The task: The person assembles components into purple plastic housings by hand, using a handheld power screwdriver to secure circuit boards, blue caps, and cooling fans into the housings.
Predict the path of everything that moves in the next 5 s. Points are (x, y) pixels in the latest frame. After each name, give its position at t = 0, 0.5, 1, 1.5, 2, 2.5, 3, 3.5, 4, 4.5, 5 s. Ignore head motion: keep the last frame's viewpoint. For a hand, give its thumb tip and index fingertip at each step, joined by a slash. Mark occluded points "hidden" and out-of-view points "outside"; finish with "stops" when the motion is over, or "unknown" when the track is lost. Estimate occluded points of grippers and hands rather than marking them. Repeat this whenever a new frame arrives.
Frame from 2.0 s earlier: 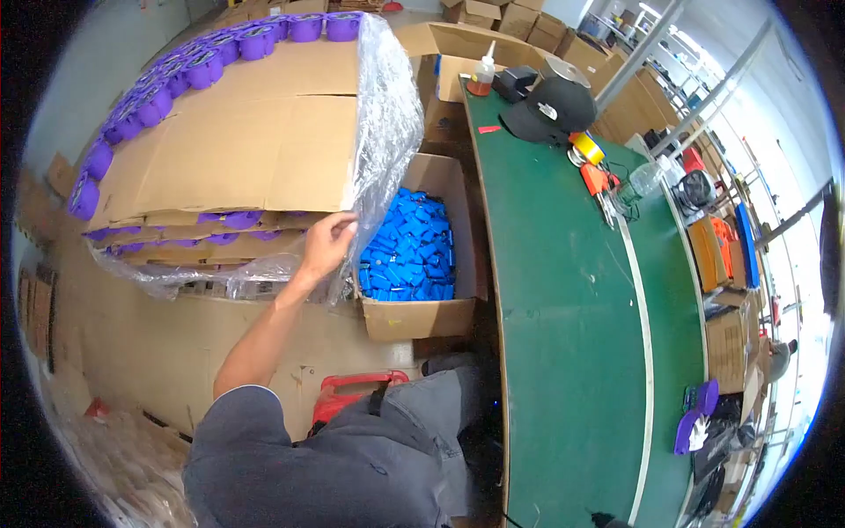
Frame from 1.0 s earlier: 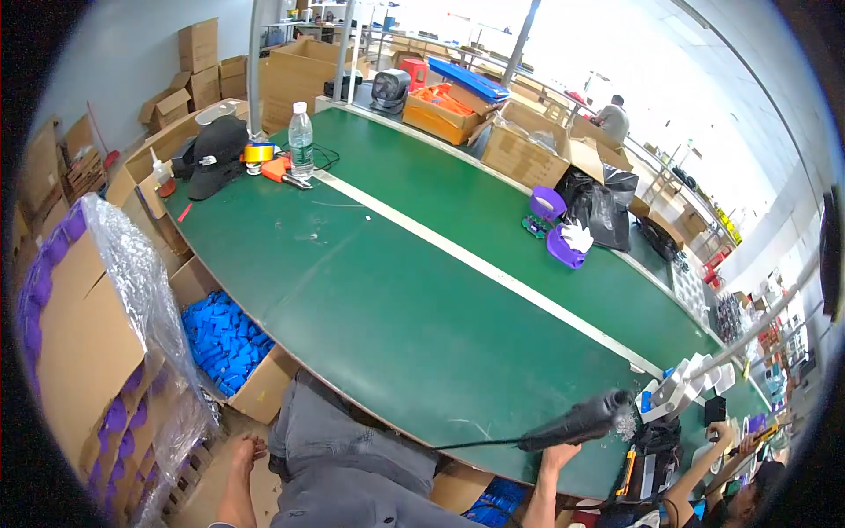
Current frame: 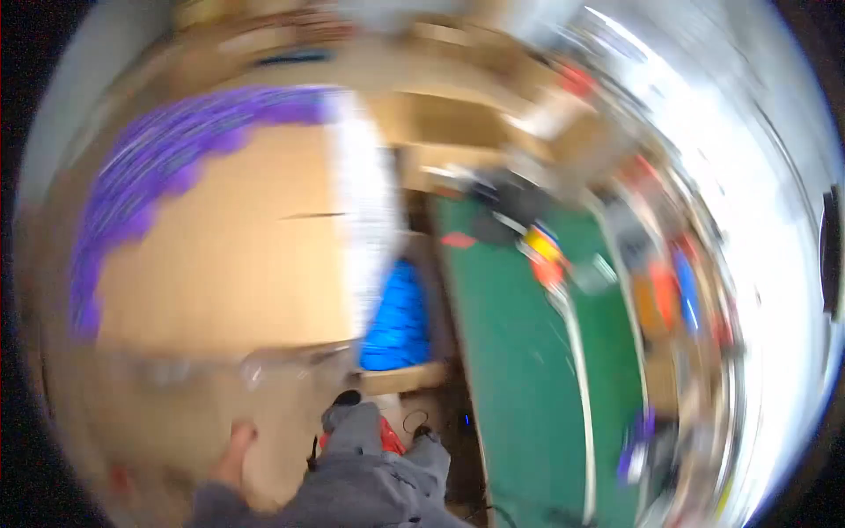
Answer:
purple housing with circuit board: hidden (120, 221) (120, 221) (124, 215) (198, 256) (544, 441) (593, 471) stops
purple housing with circuit board: (78, 317) (78, 317) (78, 317) (83, 318) (92, 315) (209, 360) (503, 376) (561, 471) stops
left hand: (255, 421)/(258, 426) (301, 466)/(304, 463) (170, 448)/(174, 445) (84, 331)/(93, 337) (89, 349)/(93, 344) (169, 271)/(177, 264) (458, 362)/(459, 357) (505, 446)/(497, 437) (147, 242)/(147, 243) (81, 290)/(88, 292) (92, 293)/(96, 292)
right hand: (457, 473)/(456, 476) (432, 370)/(427, 362) (277, 302)/(276, 298) (146, 206)/(155, 208) (228, 277)/(230, 281) (529, 448)/(523, 447) (512, 475)/(501, 469) (406, 498)/(402, 496) (409, 290)/(410, 287) (145, 224)/(149, 229) (143, 225)/(148, 231)

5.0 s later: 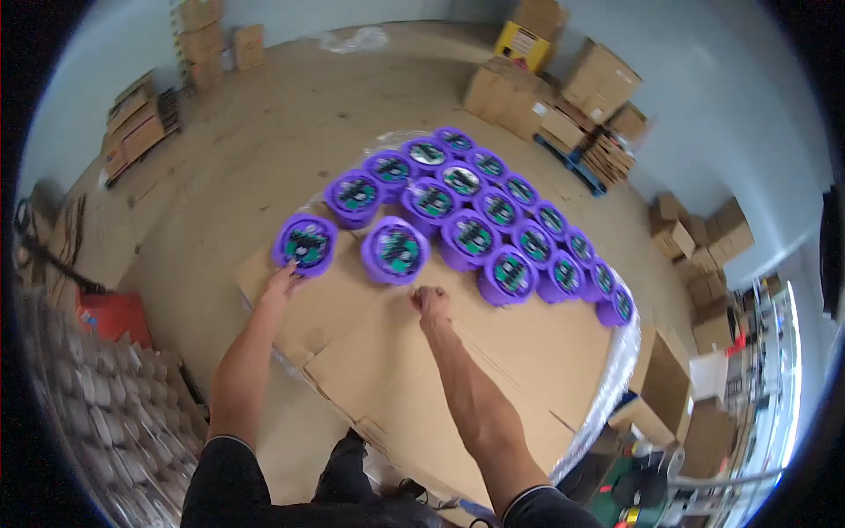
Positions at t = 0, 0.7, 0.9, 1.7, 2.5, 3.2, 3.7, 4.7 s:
purple housing with circuit board: (395, 249) (370, 237) (366, 240) outside outside stops
purple housing with circuit board: (305, 246) (308, 268) (308, 271) hidden outside outside stops
purple housing with circuit board: (510, 275) (510, 275) (510, 275) (510, 275) (510, 275) (510, 275) (510, 275) (563, 476)
purple housing with circuit board: (354, 195) (354, 195) (354, 195) (354, 195) (354, 195) (354, 195) (354, 195) (316, 233)
left hand: (297, 260)/(300, 257) (304, 288)/(306, 294) (308, 291)/(309, 297) (485, 348)/(492, 338) outside (504, 454)/(500, 453) (392, 309)/(392, 312) (289, 237)/(297, 230)
right hand: (424, 281)/(423, 288) (402, 244)/(409, 247) (394, 237)/(404, 239) outside outside outside (549, 365)/(543, 363) (540, 497)/(539, 500)

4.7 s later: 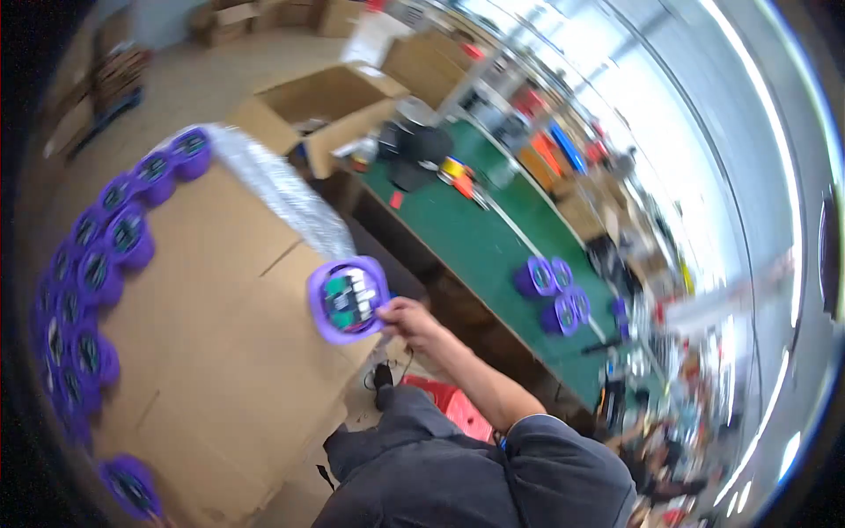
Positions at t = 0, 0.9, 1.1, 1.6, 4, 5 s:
purple housing with circuit board: (349, 300) (544, 247) stops
purple housing with circuit board: (132, 486) (491, 286) (496, 269) (525, 258) stops
purple housing with circuit board: (128, 238) (128, 238) (128, 238) (128, 238) (476, 233) (508, 220)
purple housing with circuit board: (92, 356) hidden hidden hidden (196, 274) (485, 246)
left hand: (146, 508)/(137, 497) (450, 303)/(446, 301) (465, 281)/(463, 281) (491, 313)/(486, 313) (172, 317)/(169, 312) (323, 272)/(315, 265)
right hand: (380, 311)/(385, 312) (523, 263)/(518, 265) (511, 287)/(505, 286) (483, 361)/(477, 364) (472, 251)/(468, 250) (431, 257)/(426, 262)

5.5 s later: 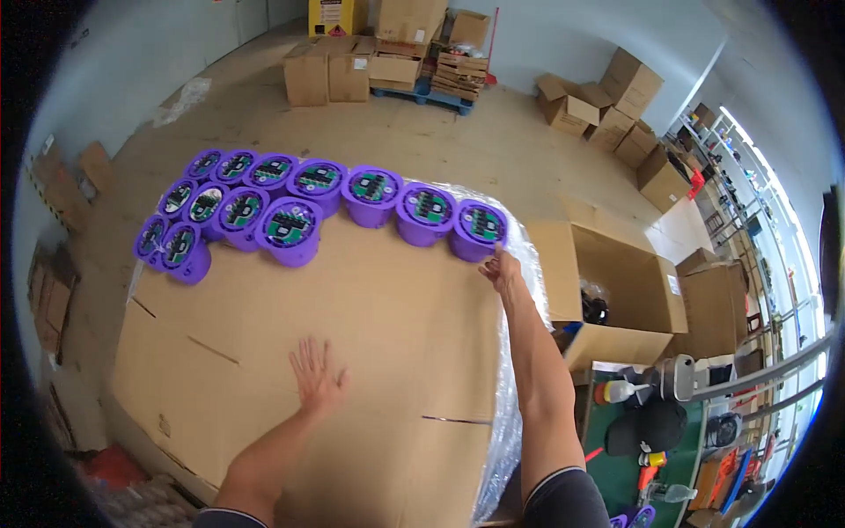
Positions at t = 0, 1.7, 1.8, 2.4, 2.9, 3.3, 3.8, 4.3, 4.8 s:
purple housing with circuit board: (481, 227) hidden hidden hidden (628, 486) stops
purple housing with circuit board: (426, 211) (426, 211) (426, 211) (458, 275) outside outside outside stops
purple housing with circuit board: (289, 227) (289, 227) (289, 227) (289, 227) (272, 215) (307, 290) outside outside outside
left hand: (345, 373)/(325, 342) (347, 373)/(329, 343) (350, 375)/(332, 345) (356, 372)/(335, 346) (293, 234)/(286, 215) (283, 276)/(292, 280) outside/(494, 515) outside outside
right hand: (498, 242)/(495, 254) (464, 250)/(460, 253) (464, 233)/(464, 236) (488, 295)/(486, 295) outside outside outside outside outside

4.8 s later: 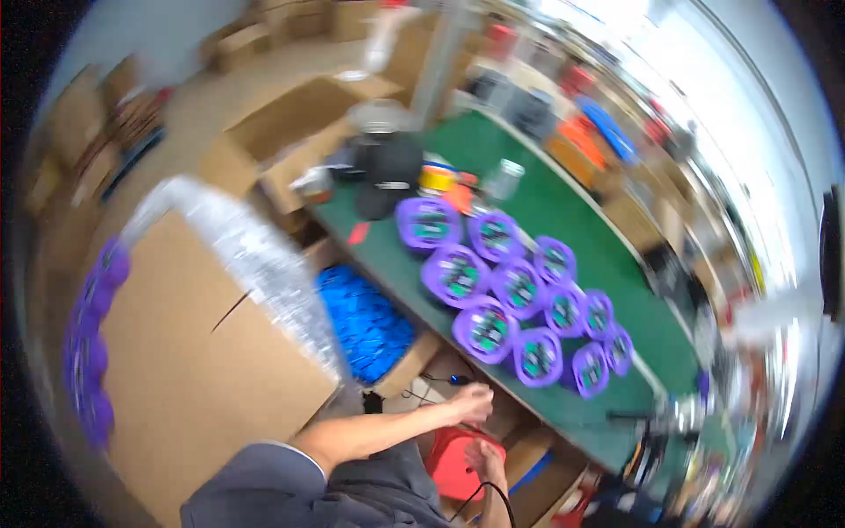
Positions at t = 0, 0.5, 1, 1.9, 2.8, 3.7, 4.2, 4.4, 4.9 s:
purple housing with circuit board: (91, 339) (91, 339) (93, 341) (204, 414) (557, 398) stops
purple housing with circuit board: (95, 396) (95, 396) (96, 397) (105, 405) (283, 491) (489, 432) (477, 447) (447, 454) (435, 446)
red plastic stool: (462, 462) (462, 462) (462, 462) (462, 462) (462, 462) (462, 462) (462, 462) (465, 454) (443, 449)
left hand: (490, 396)/(490, 392) (145, 406)/(146, 404) (105, 400)/(111, 400) (119, 424)/(117, 414) (260, 503)/(258, 485) (451, 420)/(455, 415) (442, 447)/(442, 441) (416, 462)/(414, 456) (404, 459)/(405, 455)
right hand: (484, 443)/(476, 441) (249, 328)/(252, 330) (103, 317)/(108, 318) (243, 418)/(250, 419) (548, 407)/(544, 405) outside (500, 527)/(497, 527) (503, 467)/(510, 467) (465, 465)/(476, 470)

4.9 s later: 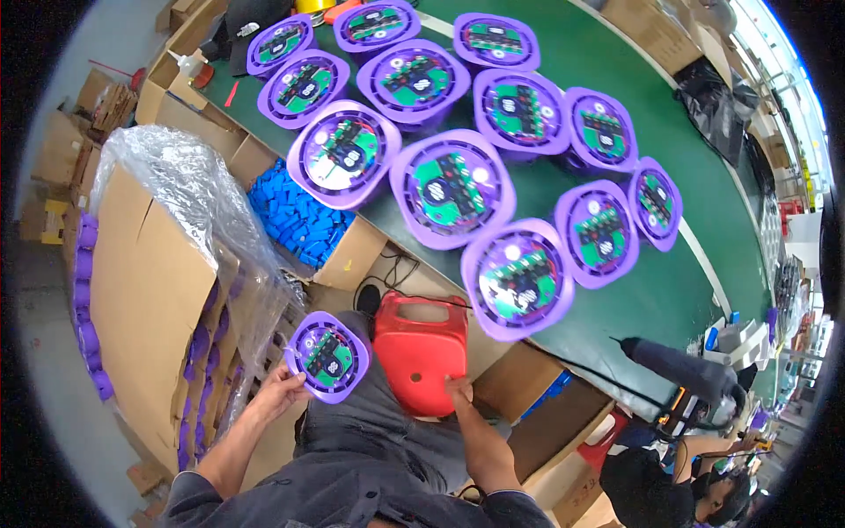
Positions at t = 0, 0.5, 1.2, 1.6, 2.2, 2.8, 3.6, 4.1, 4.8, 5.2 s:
purple housing with circuit board: (327, 356) (306, 309) (367, 336) (354, 346) (373, 360) (386, 366) (640, 370) (634, 331) (619, 338) (619, 338)
black corded power screwdriver: (680, 368) (680, 368) (680, 368) (680, 368) (680, 368) (680, 368) (702, 459) (703, 456) (689, 454) (691, 452)
red plastic stool: (422, 352) (427, 335) (442, 316) hidden hidden hidden hidden (525, 389) hidden hidden
left hand: (300, 374)/(306, 368) (286, 332)/(289, 322) (342, 353)/(343, 334) (326, 358)/(326, 342) (341, 364)/(343, 347) (352, 371)/(355, 355) (610, 355)/(613, 339) (609, 317)/(602, 314) (594, 340)/(606, 317) (613, 316)/(633, 311)
right hand: (446, 376)/(466, 381) (433, 355)/(441, 332) (446, 335)/(451, 330) (442, 328)/(447, 321) (471, 332)/(478, 321) (639, 341)/(701, 338) (684, 431)/(708, 424) (695, 412)/(692, 420) (680, 429)/(695, 427) (673, 429)/(693, 422)

